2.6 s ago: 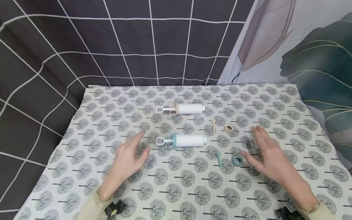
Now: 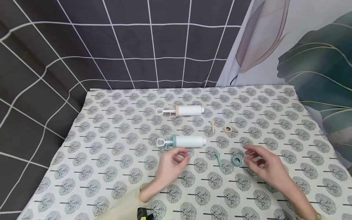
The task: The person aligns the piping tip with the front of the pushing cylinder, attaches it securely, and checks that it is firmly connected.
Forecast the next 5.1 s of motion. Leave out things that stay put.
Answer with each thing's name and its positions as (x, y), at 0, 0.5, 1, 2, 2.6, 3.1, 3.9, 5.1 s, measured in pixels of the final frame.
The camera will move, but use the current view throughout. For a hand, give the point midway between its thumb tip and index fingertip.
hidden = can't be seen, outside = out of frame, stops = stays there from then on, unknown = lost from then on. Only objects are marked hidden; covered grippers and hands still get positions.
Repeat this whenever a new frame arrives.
left hand: (191, 157) (200, 157) (210, 158) (218, 158) (221, 156) (222, 155) (223, 158) (222, 162)
right hand: (248, 156) (248, 156) (246, 158) (243, 161) (242, 162) (240, 162) stops

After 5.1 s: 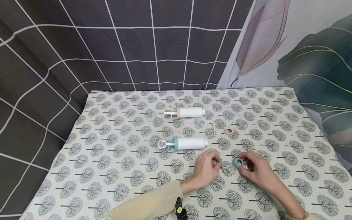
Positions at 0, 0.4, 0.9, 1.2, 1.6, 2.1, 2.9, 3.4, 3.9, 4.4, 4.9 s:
slender teal piping tip: (222, 167) (223, 167) (224, 167) (224, 164) (223, 160) (222, 157) (222, 157) (222, 157) (224, 157) (225, 158) (229, 160)
teal screw ring: (238, 162) (239, 162) (240, 162) (240, 161) (240, 160) (239, 159) (236, 159) (232, 158) (230, 157) stops
left hand: (223, 164) (224, 164) (224, 165) (222, 162) (220, 159) (219, 157) (218, 157) (220, 157) (222, 159) (223, 160) (224, 163)
right hand: (240, 165) (241, 165) (243, 166) (244, 165) (244, 165) (244, 165) (240, 163) (236, 162) (234, 162) stops

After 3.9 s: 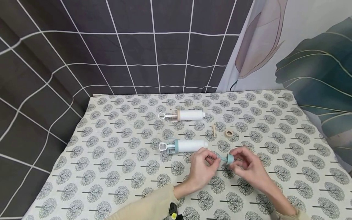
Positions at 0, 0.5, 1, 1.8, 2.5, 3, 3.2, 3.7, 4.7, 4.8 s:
slender teal piping tip: (224, 159) (225, 159) (229, 162) (232, 163) (234, 164) (235, 164) stops
left hand: (222, 160) (223, 162) (224, 164) (226, 167) (227, 169) (226, 169) (227, 169) (218, 161) (198, 143) (196, 142)

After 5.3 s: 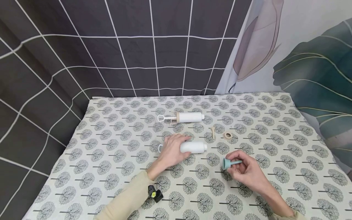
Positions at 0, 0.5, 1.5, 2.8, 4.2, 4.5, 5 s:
slender teal piping tip: (234, 163) (234, 162) (234, 162) (229, 160) (226, 163) stops
teal screw ring: (227, 164) (227, 163) (226, 163) (221, 161) (219, 161) stops
white piping cylinder with teal collar: (186, 147) (186, 147) (186, 148) (192, 158) stops
left hand: (192, 146) (191, 147) (190, 149) (199, 161) stops
right hand: (231, 167) (231, 167) (230, 167) (226, 165) (222, 164) stops

